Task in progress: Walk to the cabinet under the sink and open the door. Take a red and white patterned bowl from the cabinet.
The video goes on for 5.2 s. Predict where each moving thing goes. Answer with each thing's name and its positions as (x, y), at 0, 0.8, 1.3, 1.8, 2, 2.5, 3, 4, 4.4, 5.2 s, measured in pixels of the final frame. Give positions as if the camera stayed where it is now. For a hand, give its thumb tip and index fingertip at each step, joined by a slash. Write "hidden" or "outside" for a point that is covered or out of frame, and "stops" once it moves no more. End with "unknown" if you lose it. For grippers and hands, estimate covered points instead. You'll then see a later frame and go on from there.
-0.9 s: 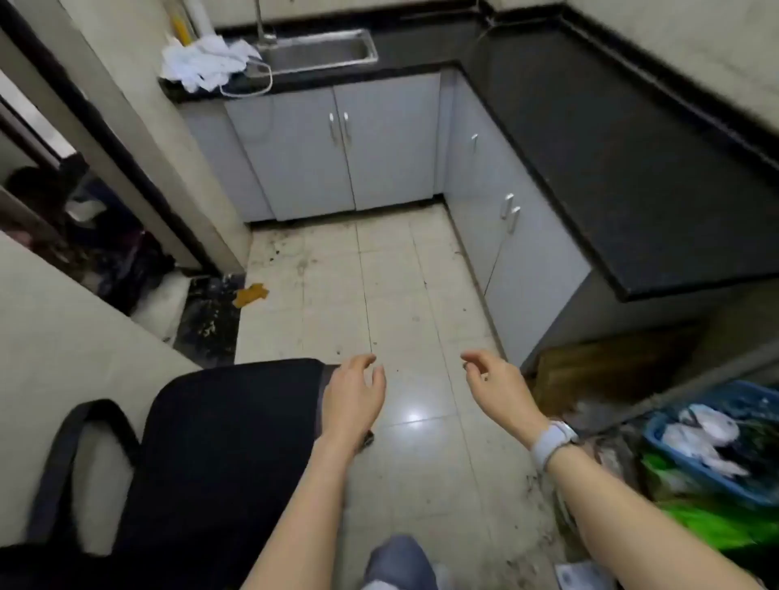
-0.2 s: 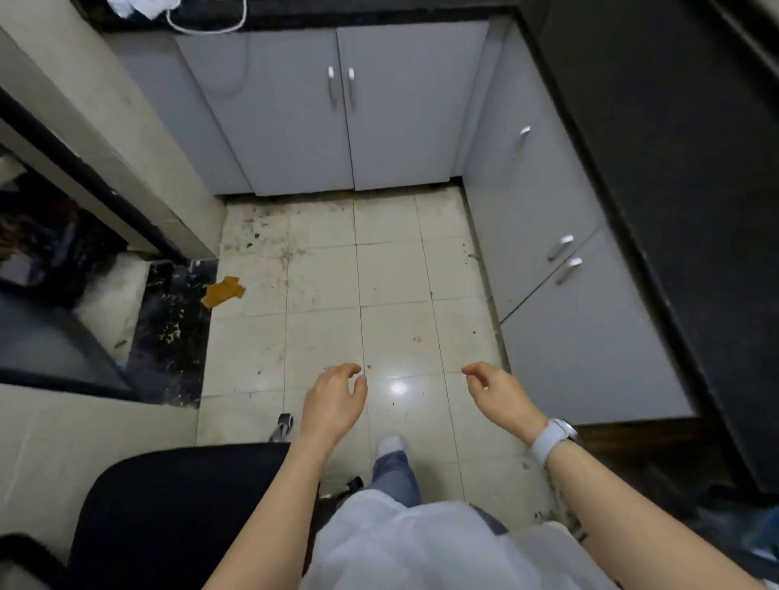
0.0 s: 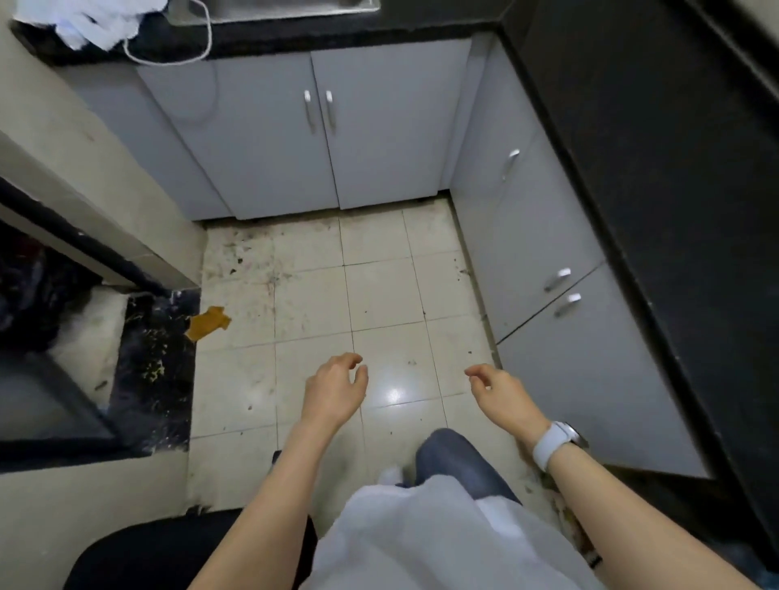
gray cabinet door: (484, 161) (484, 161) (484, 161) (487, 152) (488, 148) (466, 118) (444, 106) (449, 82) stops
red and white patterned bowl: hidden hidden hidden hidden hidden (523, 126) (523, 126) (527, 140) (516, 140) (485, 79)
left hand: (360, 366)/(357, 359) (403, 122)/(402, 129) (479, 98)/(481, 109) (507, 158)/(515, 161) (503, 161)/(514, 162) (453, 118)/(455, 127) (422, 78)/(430, 76) (476, 170)/(494, 160) (472, 153)/(476, 154) (484, 118)/(495, 128)
right hand: (475, 379)/(466, 371) (474, 140)/(469, 144) (504, 148)/(501, 161) (532, 168)/(544, 191) (520, 172)/(532, 182) (454, 144)/(461, 134) (423, 125)/(421, 122) (514, 173)/(515, 170) (497, 176)/(499, 183) (476, 151)/(475, 162)

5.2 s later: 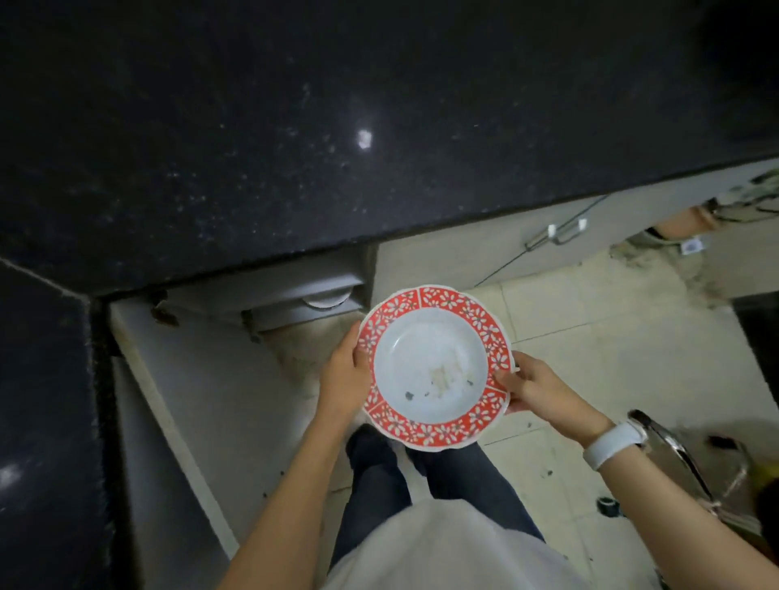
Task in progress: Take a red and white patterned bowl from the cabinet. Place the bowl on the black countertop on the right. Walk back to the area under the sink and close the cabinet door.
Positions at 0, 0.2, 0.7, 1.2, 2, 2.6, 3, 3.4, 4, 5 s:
gray cabinet door: (213, 408) (213, 408) (213, 408) (213, 408) (213, 408) (213, 408) (213, 408) (213, 408) (213, 408) (223, 385)
red and white patterned bowl: (435, 366) (564, 318) outside outside outside outside outside hidden hidden hidden
left hand: (373, 337)/(381, 316) (454, 287)/(465, 269) (720, 142)/(726, 140) outside/(778, 14) outside outside (691, 42)/(652, 49) (709, 253)/(667, 259) outside (168, 518)/(121, 486)
right hand: (488, 361)/(483, 357) (594, 325)/(591, 315) outside outside outside outside (757, 17)/(731, 18) (726, 166)/(695, 180) (525, 472)/(495, 478) (280, 479)/(290, 465)

